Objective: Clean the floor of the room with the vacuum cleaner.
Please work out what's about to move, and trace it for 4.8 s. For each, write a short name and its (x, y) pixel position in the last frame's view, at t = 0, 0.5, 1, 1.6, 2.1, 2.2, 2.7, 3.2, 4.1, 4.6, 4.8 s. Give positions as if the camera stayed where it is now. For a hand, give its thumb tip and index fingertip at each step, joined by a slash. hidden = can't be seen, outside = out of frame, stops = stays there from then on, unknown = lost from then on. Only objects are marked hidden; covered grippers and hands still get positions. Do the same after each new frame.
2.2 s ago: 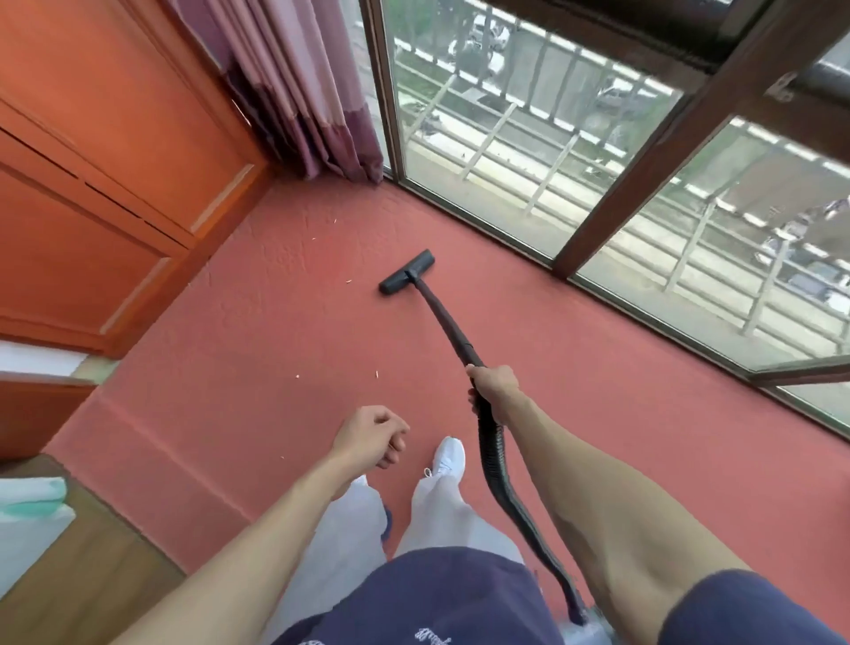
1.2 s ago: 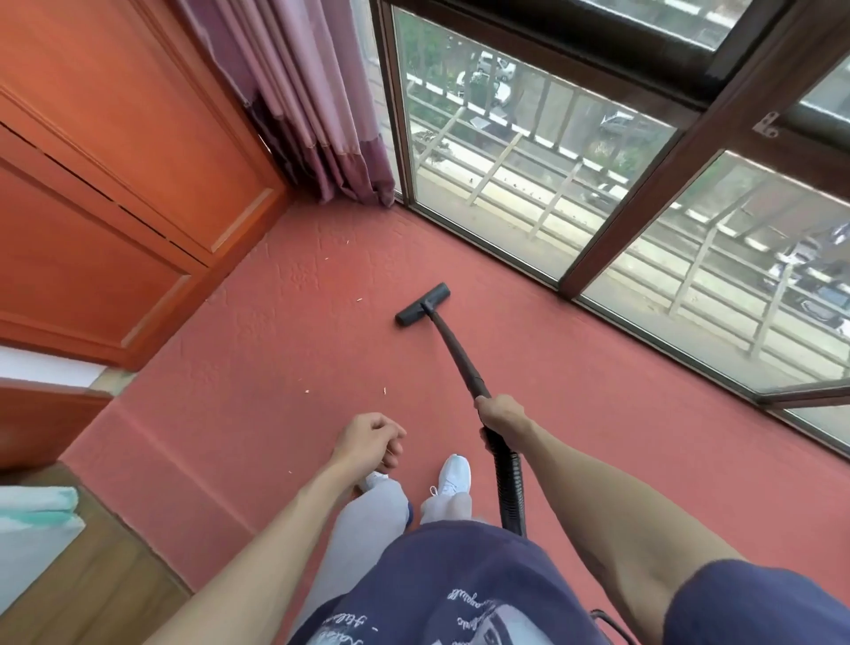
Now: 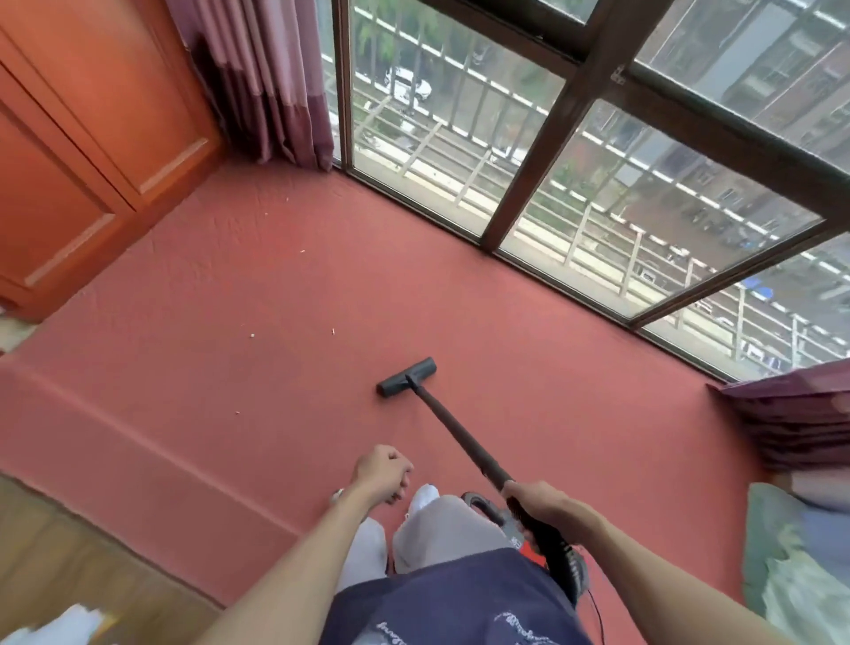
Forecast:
vacuum cleaner with black wand and hose: (473, 448) (468, 455) (441, 411) (402, 403) (384, 341) (402, 353) (411, 355) (429, 431) (334, 429) (333, 416) (307, 412)
left hand: (397, 471)/(409, 477) (438, 493)/(452, 500) (444, 503)/(457, 504) (396, 453)/(408, 455) (397, 424)/(409, 424) (410, 428)/(422, 429) (420, 414)/(431, 414) (403, 485)/(411, 480) (365, 527)/(377, 519) (360, 503)/(372, 501) (346, 516)/(358, 510)
right hand: (508, 496)/(515, 515) (482, 455)/(492, 472) (455, 454)/(463, 465) (419, 440)/(426, 452) (390, 368)/(398, 373) (411, 380)/(416, 383) (423, 381)/(420, 381) (467, 460)/(469, 465) (365, 453)/(358, 451) (371, 436)/(364, 435) (335, 434)/(336, 434)

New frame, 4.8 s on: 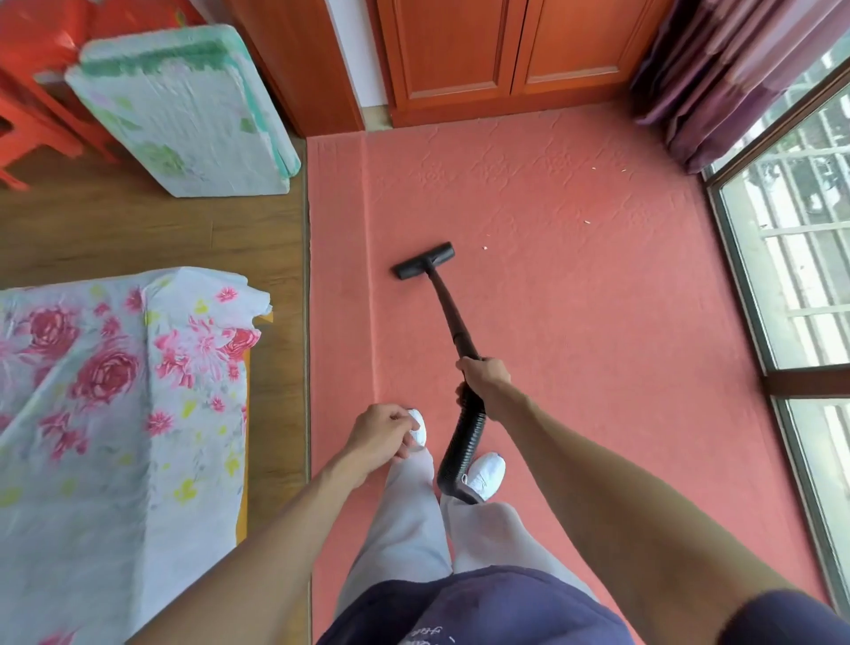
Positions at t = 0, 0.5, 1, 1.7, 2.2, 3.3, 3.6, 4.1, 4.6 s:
vacuum cleaner with black wand and hose: (460, 332) (489, 418) (421, 399) (294, 493) (218, 532) (207, 298) (179, 230) (202, 153) (213, 182)
left hand: (405, 426)/(415, 434) (418, 432)/(428, 438) (367, 492)/(378, 500) (248, 531)/(265, 535) (171, 561)/(186, 565) (141, 368)/(152, 369) (130, 304)/(138, 306) (121, 221)/(128, 219) (168, 172)/(175, 174)
right hand: (459, 369)/(460, 370) (502, 481)/(508, 491) (418, 442)/(422, 454) (290, 539)/(299, 557) (218, 579)/(227, 597) (206, 330)/(208, 343) (185, 256)/(186, 265) (205, 175)/(208, 183) (207, 222)/(206, 226)

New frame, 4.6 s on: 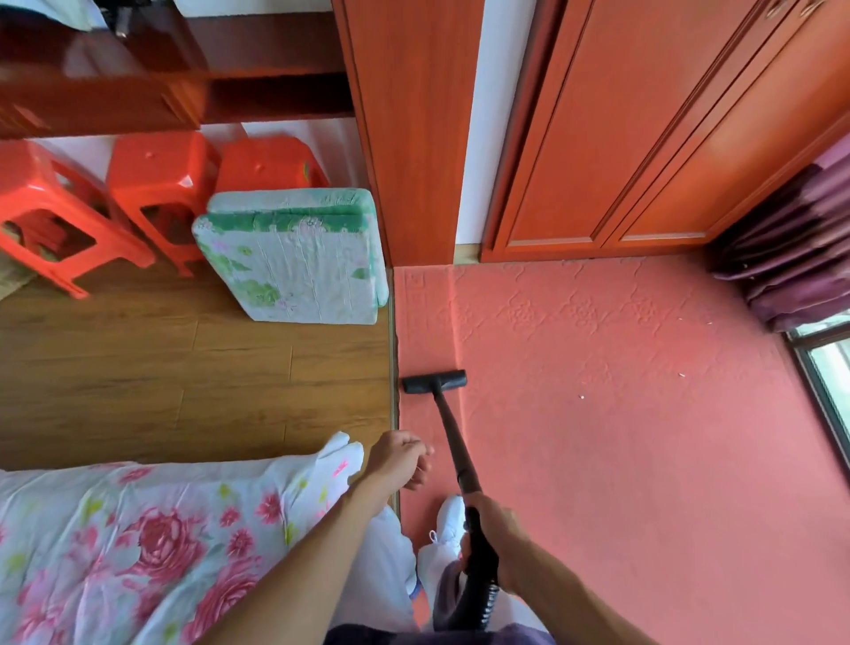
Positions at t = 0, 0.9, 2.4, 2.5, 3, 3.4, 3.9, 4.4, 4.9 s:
vacuum cleaner with black wand and hose: (461, 456) (425, 296) (621, 545) (611, 514) (630, 366) (652, 376) (650, 379) (666, 425) (690, 430)
left hand: (421, 452)/(432, 457) (379, 338)/(387, 343) (557, 512)/(565, 522) (554, 494)/(563, 505) (553, 378)/(553, 388) (586, 344)/(589, 352) (649, 401)/(656, 406) (572, 420)/(575, 422) (648, 439)/(662, 452)
right hand: (463, 513)/(468, 523) (421, 322)/(423, 330) (598, 563)/(592, 581) (591, 540)/(585, 555) (610, 394)/(607, 401) (642, 409)/(639, 416) (634, 435)/(624, 445) (653, 459)/(649, 466) (673, 450)/(672, 458)

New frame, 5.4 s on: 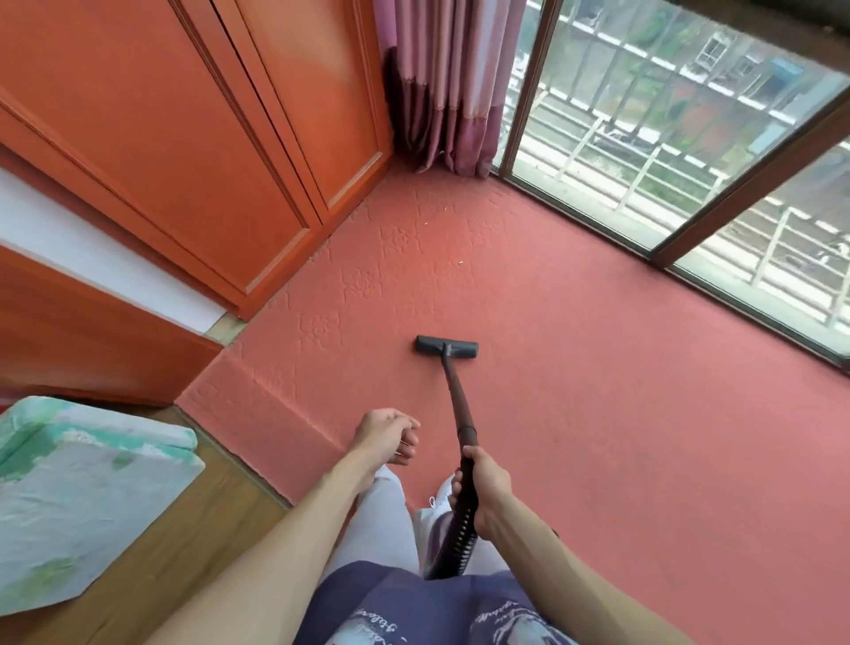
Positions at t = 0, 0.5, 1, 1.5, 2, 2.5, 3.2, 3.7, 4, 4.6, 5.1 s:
vacuum cleaner with black wand and hose: (462, 414) (471, 315) (480, 206) (474, 191) (478, 263) (454, 283) (497, 157) (507, 124) (523, 147) (539, 149) (535, 164)
left hand: (402, 428)/(417, 429) (391, 354)/(403, 357) (417, 225)/(429, 227) (407, 207)/(419, 210) (438, 245)/(451, 250) (421, 270)/(433, 277) (442, 177)/(450, 185) (433, 173)/(442, 176) (457, 176)/(466, 177) (500, 166)/(510, 171) (491, 189)/(500, 193)
right hand: (459, 455)/(461, 467) (469, 338)/(470, 345) (485, 225)/(485, 230) (472, 212)/(470, 223) (478, 289)/(471, 298) (451, 298)/(445, 306) (491, 177)/(490, 181) (502, 140)/(500, 144) (518, 171)/(521, 174) (537, 173)/(538, 179) (542, 187)/(546, 195)

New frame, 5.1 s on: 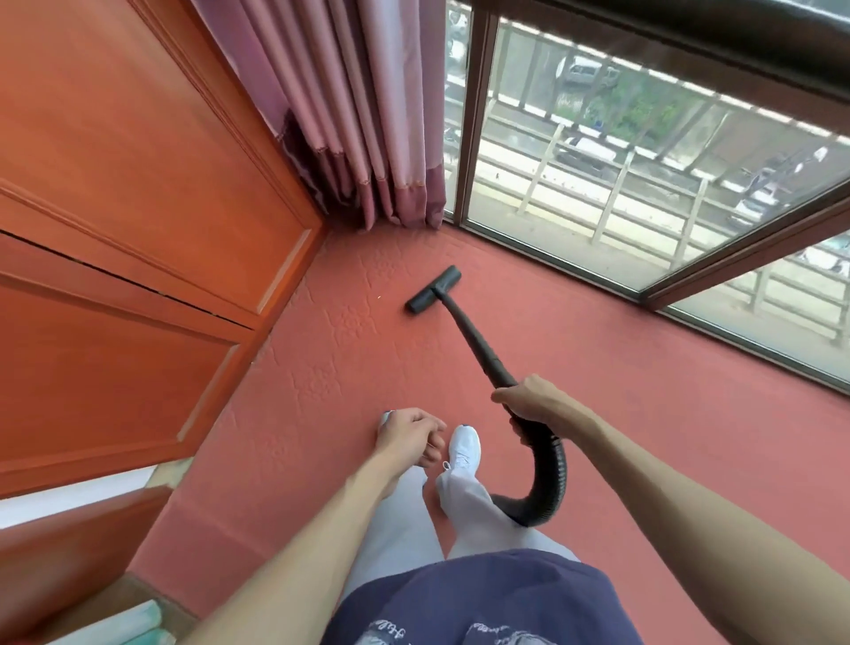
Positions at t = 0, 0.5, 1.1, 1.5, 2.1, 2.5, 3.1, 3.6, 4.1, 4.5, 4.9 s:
vacuum cleaner with black wand and hose: (487, 359) (412, 344) (430, 378) (375, 286) (416, 347) (405, 324) (423, 350) (424, 311) (418, 389) (395, 351) (342, 292)
left hand: (430, 429)/(443, 433) (405, 431)/(421, 433) (373, 417)/(391, 414) (334, 416)/(350, 413) (373, 375)/(387, 376) (363, 370)/(377, 370) (378, 371)/(392, 370) (381, 377)/(396, 376) (373, 398)/(387, 395) (367, 395)/(380, 392) (333, 397)/(345, 396)
right hand: (500, 401)/(509, 408) (426, 368)/(432, 380) (447, 411)/(437, 427) (384, 306)/(381, 315) (429, 379)/(424, 395) (417, 348)/(411, 362) (432, 377)/(425, 395) (437, 332)/(433, 344) (430, 432)/(433, 457) (411, 379)/(419, 395) (354, 314)/(357, 323)

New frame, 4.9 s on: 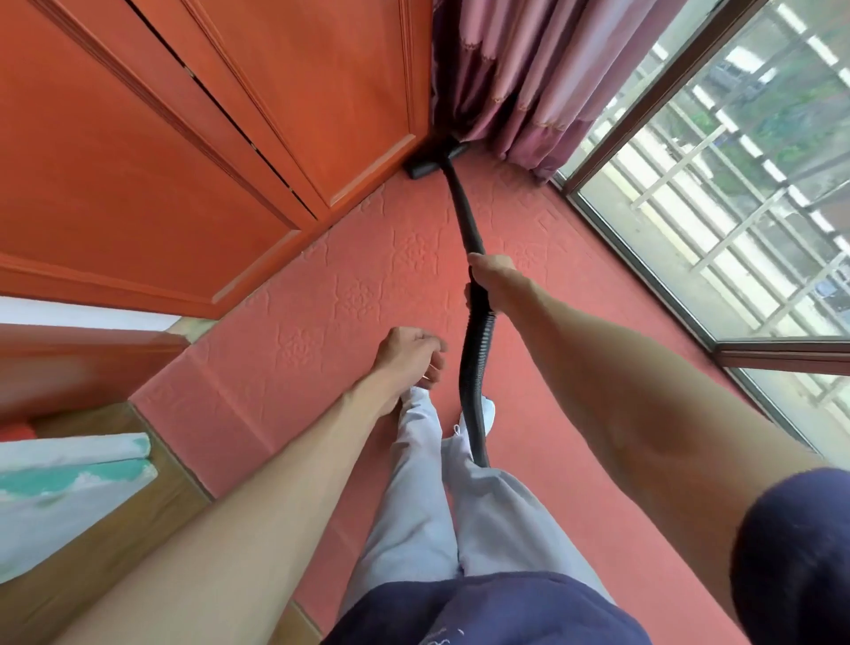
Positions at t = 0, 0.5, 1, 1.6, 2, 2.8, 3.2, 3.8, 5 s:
vacuum cleaner with black wand and hose: (469, 231) (503, 353) (461, 286) (550, 472) (454, 371) (402, 383) (407, 473) (301, 399) (385, 519)
left hand: (434, 350)/(446, 353) (427, 324)/(439, 329) (437, 377)/(448, 384) (520, 506)/(530, 520) (450, 486)/(465, 491) (362, 473)/(378, 472) (372, 528)/(389, 526) (288, 527)/(303, 510) (375, 591)/(388, 581)
right hand: (471, 261)/(471, 272) (521, 410)/(525, 437) (456, 318)/(462, 331) (576, 523)/(577, 535) (462, 413)/(459, 413) (406, 427)/(411, 430) (426, 526)/(439, 531) (307, 434)/(316, 441) (404, 572)/(406, 559)

